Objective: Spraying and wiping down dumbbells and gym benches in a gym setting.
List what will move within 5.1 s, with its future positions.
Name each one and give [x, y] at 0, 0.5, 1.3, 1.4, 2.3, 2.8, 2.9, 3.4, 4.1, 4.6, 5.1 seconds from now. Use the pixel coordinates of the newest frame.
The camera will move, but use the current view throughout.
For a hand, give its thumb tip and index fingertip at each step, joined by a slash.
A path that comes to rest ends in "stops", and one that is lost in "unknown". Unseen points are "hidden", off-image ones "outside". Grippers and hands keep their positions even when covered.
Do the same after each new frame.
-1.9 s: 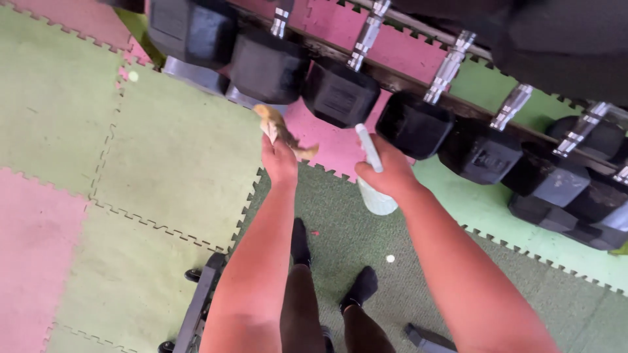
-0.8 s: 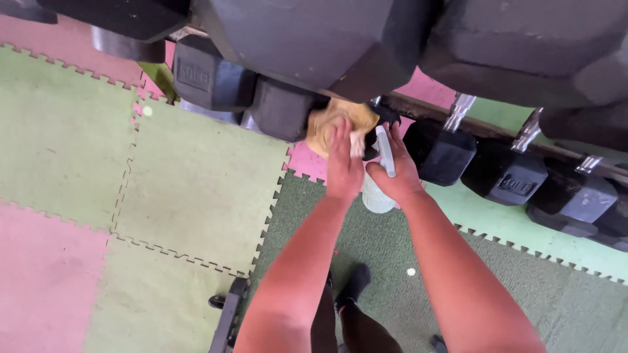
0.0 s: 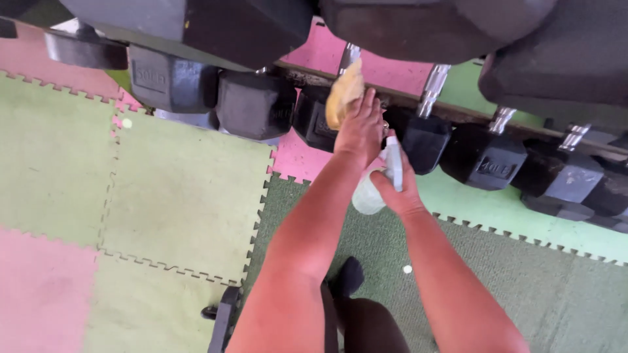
translucent spray bottle: [377, 183] [401, 183] [381, 175] [378, 173] [405, 196] [293, 196] [281, 191] [308, 167] [317, 173] [313, 171] [320, 167]
yellow cleaning cloth: [346, 95] [364, 131] [359, 93] [324, 86] [394, 129] [186, 131] [206, 113] [227, 114] [229, 93] [252, 93] [304, 98]
left hand: [378, 130]/[378, 106] [364, 139]/[374, 109] [350, 131]/[363, 105] [319, 117]/[322, 90] [392, 151]/[393, 143] [208, 144]/[208, 131] [219, 135]/[218, 122] [260, 139]/[247, 107] [265, 111]/[260, 77] [284, 121]/[290, 92] [293, 145]/[295, 139]
right hand: [375, 175]/[392, 137] [403, 178]/[420, 134] [379, 169]/[387, 125] [376, 165]/[382, 122] [401, 183]/[405, 143] [277, 181]/[276, 157] [259, 171]/[264, 153] [296, 151]/[322, 106] [300, 162]/[321, 106] [298, 161]/[319, 105] [308, 155]/[320, 107]

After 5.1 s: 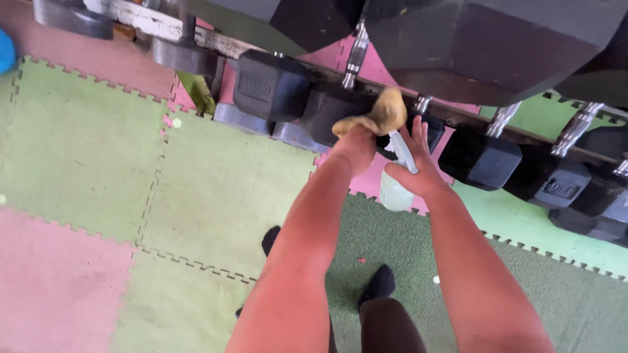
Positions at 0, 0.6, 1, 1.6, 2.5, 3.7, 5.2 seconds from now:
translucent spray bottle: [398, 180] [398, 184] [372, 175] [398, 186] [294, 162] [321, 156] [284, 143]
yellow cleaning cloth: [378, 115] [314, 84] [305, 110] [324, 114] [191, 93] [259, 75] [207, 81]
left hand: [364, 158]/[363, 151] [297, 100]/[301, 76] [320, 139]/[309, 109] [362, 138]/[349, 107] [196, 99]/[172, 83] [286, 92]/[276, 46] [218, 87]/[217, 78]
right hand: [388, 169]/[402, 124] [385, 173]/[396, 131] [358, 165]/[364, 132] [389, 175]/[396, 141] [271, 141]/[276, 123] [308, 141]/[330, 98] [268, 127]/[276, 101]

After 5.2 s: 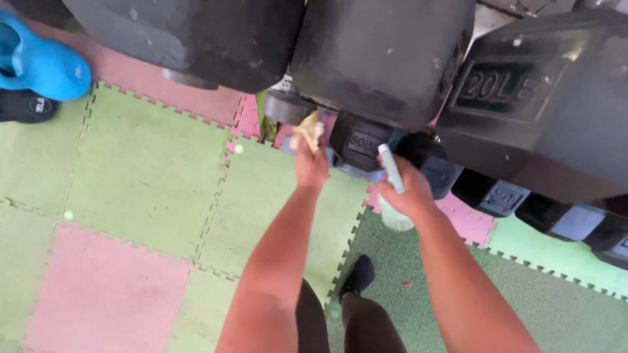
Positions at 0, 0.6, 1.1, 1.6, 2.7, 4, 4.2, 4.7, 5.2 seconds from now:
translucent spray bottle: [394, 199] [367, 196] [392, 205] [421, 200] [422, 208] [339, 230] [292, 252] outside outside
yellow cleaning cloth: [309, 131] [333, 125] [334, 135] [383, 144] [350, 133] [233, 195] [192, 205] [112, 233] outside
left hand: [320, 138]/[316, 128] [340, 123]/[339, 120] [350, 148]/[345, 137] [396, 173]/[404, 138] [378, 155]/[357, 138] [230, 203]/[236, 198] [180, 218]/[200, 208] [104, 283]/[113, 251] outside
right hand: [380, 184]/[384, 159] [354, 171]/[361, 156] [384, 187]/[391, 170] [418, 182]/[433, 151] [416, 193]/[428, 156] [328, 219]/[336, 170] [281, 239]/[280, 173] outside/[63, 342] outside

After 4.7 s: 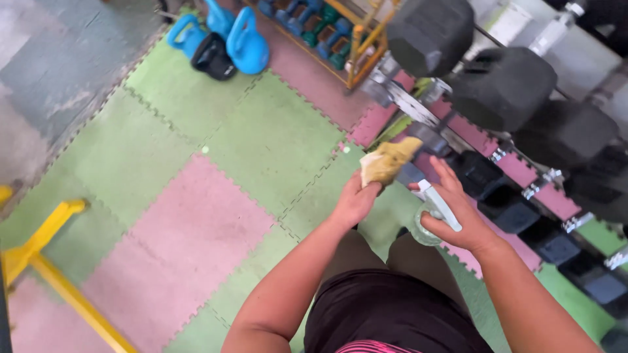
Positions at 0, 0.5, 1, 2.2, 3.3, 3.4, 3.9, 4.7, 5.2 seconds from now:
translucent spray bottle: [431, 219] [396, 202] [363, 248] outside outside outside outside outside outside
yellow cleaning cloth: [389, 161] [345, 182] [326, 262] outside outside outside outside outside outside
left hand: [376, 182]/[376, 170] [347, 193]/[341, 176] [419, 265]/[365, 273] outside outside outside outside outside outside
right hand: [426, 219]/[413, 189] [393, 207]/[354, 200] [368, 262]/[334, 258] outside outside outside outside outside outside

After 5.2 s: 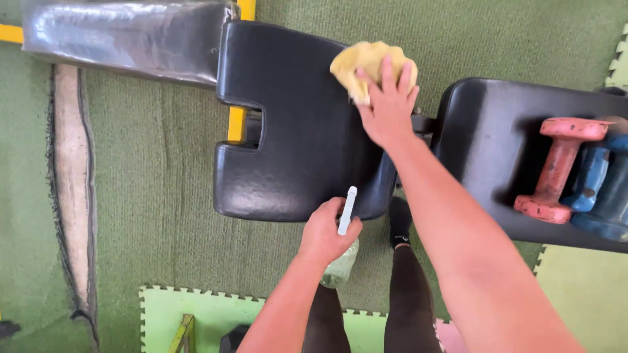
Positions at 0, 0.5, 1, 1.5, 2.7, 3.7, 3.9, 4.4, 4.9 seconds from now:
translucent spray bottle: [341, 250] [315, 240] [281, 258] [235, 287] [211, 299] [252, 259] [235, 234] [191, 177] [223, 152]
yellow cleaning cloth: [373, 72] [346, 169] [305, 159] [227, 157] [223, 150] [282, 168] [262, 122] [219, 46] [375, 83]
left hand: [356, 220]/[347, 202] [329, 208]/[317, 197] [288, 224]/[278, 216] [238, 255]/[231, 245] [215, 265]/[204, 259] [261, 220]/[247, 212] [244, 193]/[232, 188] [208, 137]/[201, 132] [245, 108]/[239, 111]
right hand: [359, 103]/[360, 71] [349, 206]/[328, 175] [304, 191]/[291, 161] [211, 191]/[202, 167] [209, 177]/[212, 158] [281, 200]/[264, 172] [260, 156]/[241, 126] [205, 78]/[193, 56] [355, 82]/[375, 63]

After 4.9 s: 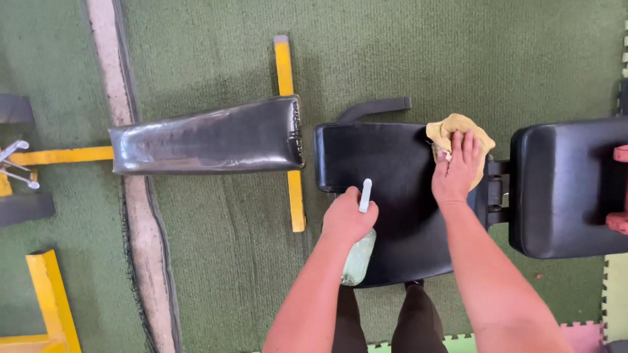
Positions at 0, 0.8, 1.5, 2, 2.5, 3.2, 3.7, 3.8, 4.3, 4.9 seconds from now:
translucent spray bottle: [359, 243] [361, 263] [333, 250] [410, 267] [427, 299] [446, 332] [406, 341] [400, 341] [414, 343] [355, 352]
yellow cleaning cloth: [459, 149] [443, 191] [334, 138] [487, 176] [475, 168] [453, 245] [409, 157] [391, 200] [466, 227] [338, 234]
left hand: [371, 203]/[359, 204] [378, 229]/[361, 222] [341, 219]/[328, 208] [431, 241]/[418, 225] [452, 278]/[438, 262] [457, 300]/[439, 285] [408, 311]/[394, 297] [401, 312]/[388, 303] [418, 309]/[403, 300] [350, 323]/[339, 319]
right hand: [440, 151]/[454, 133] [425, 204]/[435, 184] [328, 163]/[314, 145] [470, 194]/[483, 175] [455, 186]/[467, 166] [451, 278]/[441, 251] [399, 184]/[391, 157] [383, 231]/[371, 207] [457, 258]/[451, 236] [325, 266]/[315, 248]

